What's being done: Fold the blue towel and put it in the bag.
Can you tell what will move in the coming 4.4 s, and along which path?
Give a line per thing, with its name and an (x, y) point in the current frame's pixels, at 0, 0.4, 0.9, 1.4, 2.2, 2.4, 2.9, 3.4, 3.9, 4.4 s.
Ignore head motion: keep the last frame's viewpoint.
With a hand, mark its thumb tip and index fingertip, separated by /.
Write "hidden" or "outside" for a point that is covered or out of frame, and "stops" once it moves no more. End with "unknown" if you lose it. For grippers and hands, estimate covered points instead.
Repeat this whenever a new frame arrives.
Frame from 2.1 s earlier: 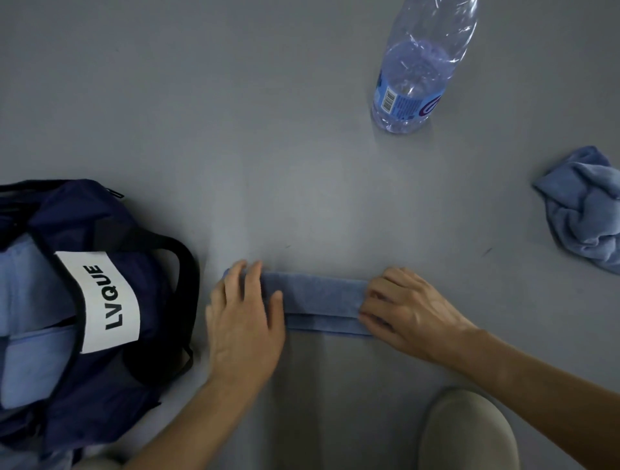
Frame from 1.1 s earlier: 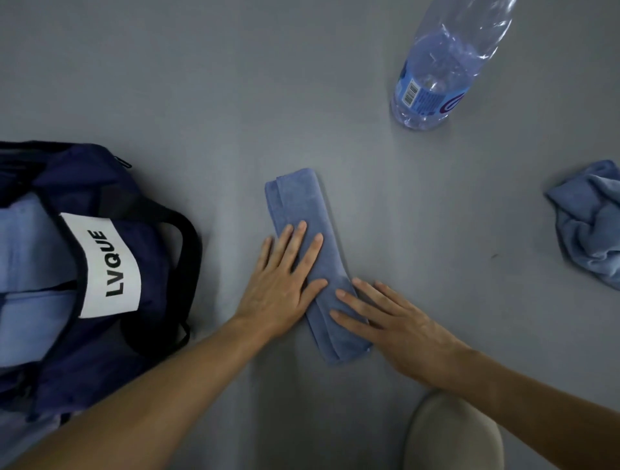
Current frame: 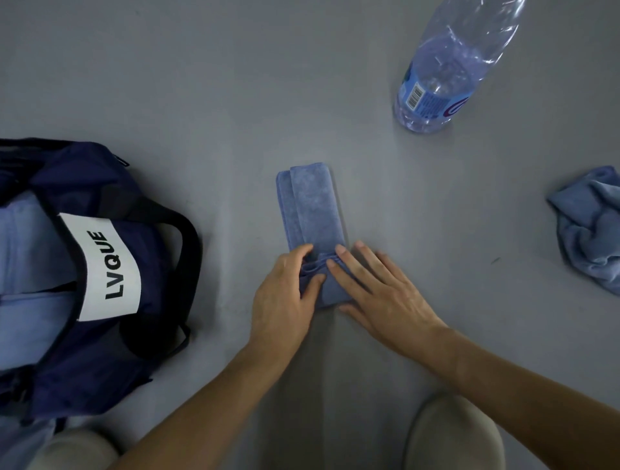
blue towel: (316, 237) (315, 235) (326, 256) (323, 243) (322, 240) (325, 243) (322, 240) (318, 237) (282, 221) outside
left hand: (317, 273)/(310, 251) (328, 302)/(321, 255) (327, 307)/(331, 289) (323, 255)/(317, 264) (329, 284)/(326, 239) (331, 282)/(324, 245) (326, 243)/(318, 228) (320, 257)/(309, 220) (280, 244)/(268, 242) outside
right hand: (344, 304)/(337, 260) (344, 295)/(336, 253) (344, 311)/(343, 280) (343, 280)/(339, 253) (336, 279)/(335, 244) (338, 288)/(341, 242) (339, 260)/(340, 224) (339, 264)/(326, 224) (281, 241)/(291, 226) outside

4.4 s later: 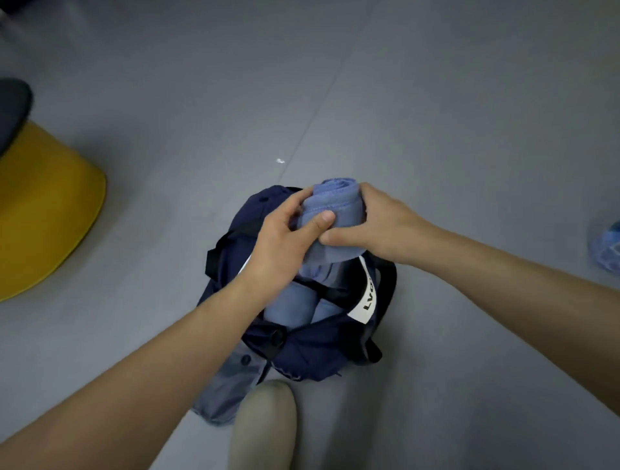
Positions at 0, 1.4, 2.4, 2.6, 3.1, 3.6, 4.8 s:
blue towel: (333, 215) (315, 267) (315, 267) (315, 267) (315, 267) (305, 262) (297, 268)
navy duffel bag: (295, 286) (287, 279) stops
left hand: (329, 213)/(325, 191) (210, 262)/(212, 238) (237, 249)/(240, 227) (269, 232)/(280, 211) (347, 302)/(341, 286) (287, 260)/(286, 261) (297, 270)/(274, 258)
right hand: (318, 234)/(333, 202) (250, 275)/(263, 239) (241, 268)/(261, 236) (304, 270)/(310, 233) (419, 331)/(415, 286) (324, 300)/(323, 269) (299, 270)/(306, 257)

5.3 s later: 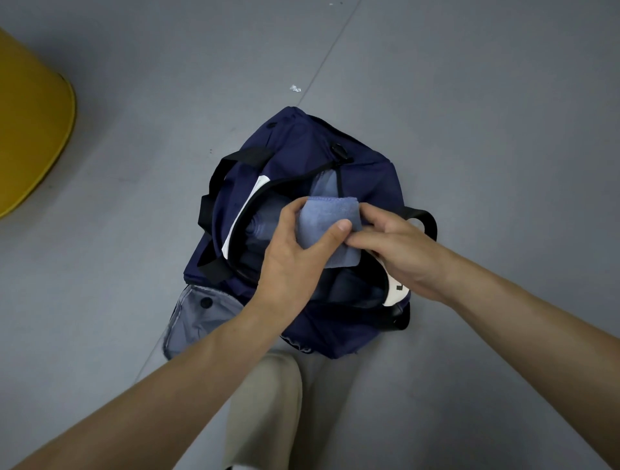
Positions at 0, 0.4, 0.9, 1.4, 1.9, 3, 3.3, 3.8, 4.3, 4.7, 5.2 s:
blue towel: (329, 231) (337, 236) (342, 245) (348, 252) (347, 247) (347, 243) (346, 247) (344, 239) stops
navy duffel bag: (303, 233) (303, 233) (304, 234) (303, 233) (301, 232) (299, 232) (299, 232) (290, 227) stops
left hand: (347, 219)/(317, 198) (347, 228)/(322, 195) (345, 238)/(345, 192) (357, 247)/(355, 213) (353, 268)/(353, 229) (351, 253)/(318, 199) (344, 260)/(306, 198) (392, 263)/(375, 208) outside outside outside
right hand: (344, 238)/(329, 219) (343, 241)/(340, 224) (347, 267)/(361, 227) (397, 260)/(383, 209) (383, 275)/(366, 230) (388, 272)/(382, 242) (402, 272)/(388, 244) (492, 302)/(477, 252) outside outside outside

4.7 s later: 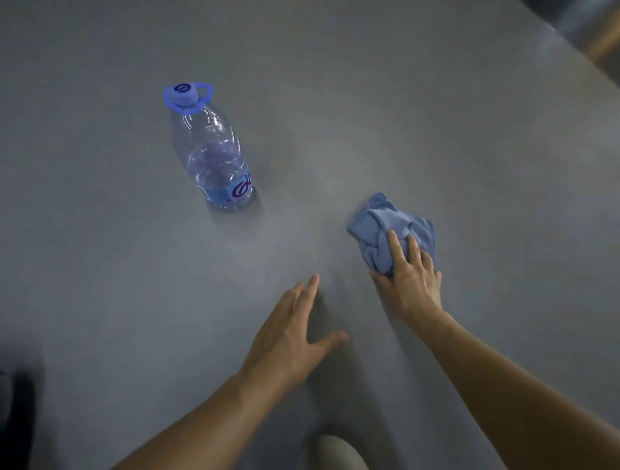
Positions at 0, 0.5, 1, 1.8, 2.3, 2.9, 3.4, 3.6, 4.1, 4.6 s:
blue towel: (393, 235) (63, 339) hidden hidden hidden hidden hidden hidden hidden hidden
left hand: (345, 331)/(311, 268) (93, 342)/(72, 271) unknown
right hand: (373, 266)/(392, 234) (151, 309)/(142, 273) unknown

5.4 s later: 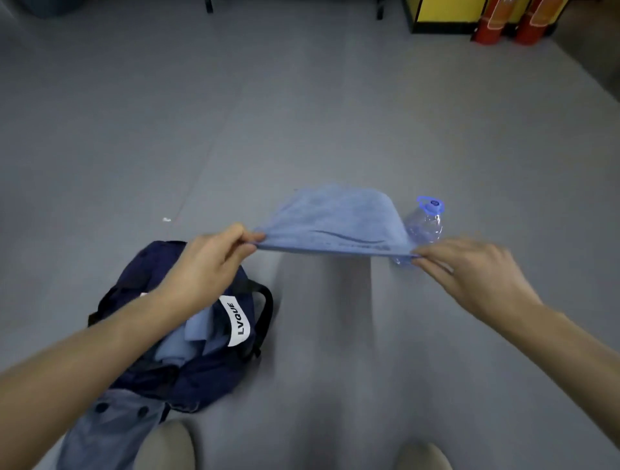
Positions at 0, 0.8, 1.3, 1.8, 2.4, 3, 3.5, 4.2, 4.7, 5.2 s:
blue towel: (336, 225) (327, 330) (325, 327) (326, 311) (328, 325) (327, 382) (327, 393) (333, 341) (334, 342) (343, 330)
left hand: (251, 245)/(254, 249) (307, 351)/(305, 348) (308, 246)/(307, 233) (294, 234)/(295, 228) (286, 248)/(287, 246) (264, 436)/(264, 434) (290, 410)/(288, 401) (310, 305)/(308, 284) (296, 284)/(299, 279) (294, 303)/(295, 301)
right hand: (422, 256)/(420, 259) (360, 371)/(357, 373) (340, 254)/(348, 237) (362, 234)/(358, 222) (373, 253)/(367, 252) (389, 427)/(381, 435) (352, 421)/(353, 413) (355, 317)/(358, 300) (380, 294)/(373, 285) (397, 311)/(393, 310)

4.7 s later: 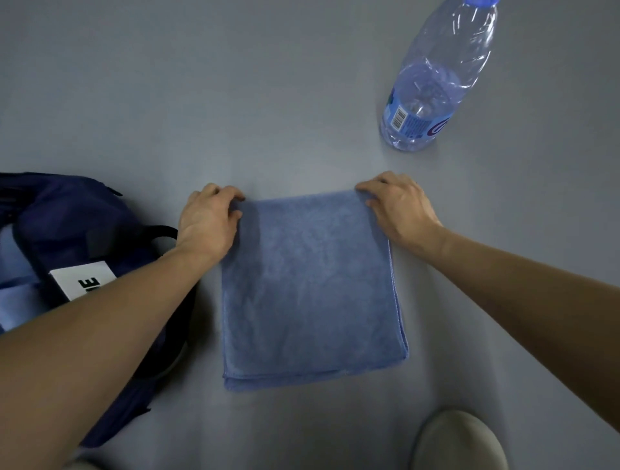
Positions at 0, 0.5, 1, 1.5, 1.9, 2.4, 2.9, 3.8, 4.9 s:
blue towel: (310, 289) (318, 282) (321, 303) (322, 298) (321, 299) (320, 297) (316, 300) (309, 276) (312, 248)
left hand: (234, 209)/(238, 198) (223, 249)/(225, 245) (273, 323)/(275, 297) (306, 289)/(293, 252) (265, 267)/(267, 245) (250, 285)/(253, 277) (305, 298)/(297, 271) (325, 272)/(315, 230) (307, 293)/(299, 291)
right hand: (374, 201)/(362, 188) (411, 229)/(402, 227) (363, 307)/(364, 294) (352, 296)/(354, 253) (373, 261)/(365, 238) (390, 291)/(385, 287) (345, 313)/(326, 288) (361, 370)/(332, 327) (327, 273)/(332, 280)

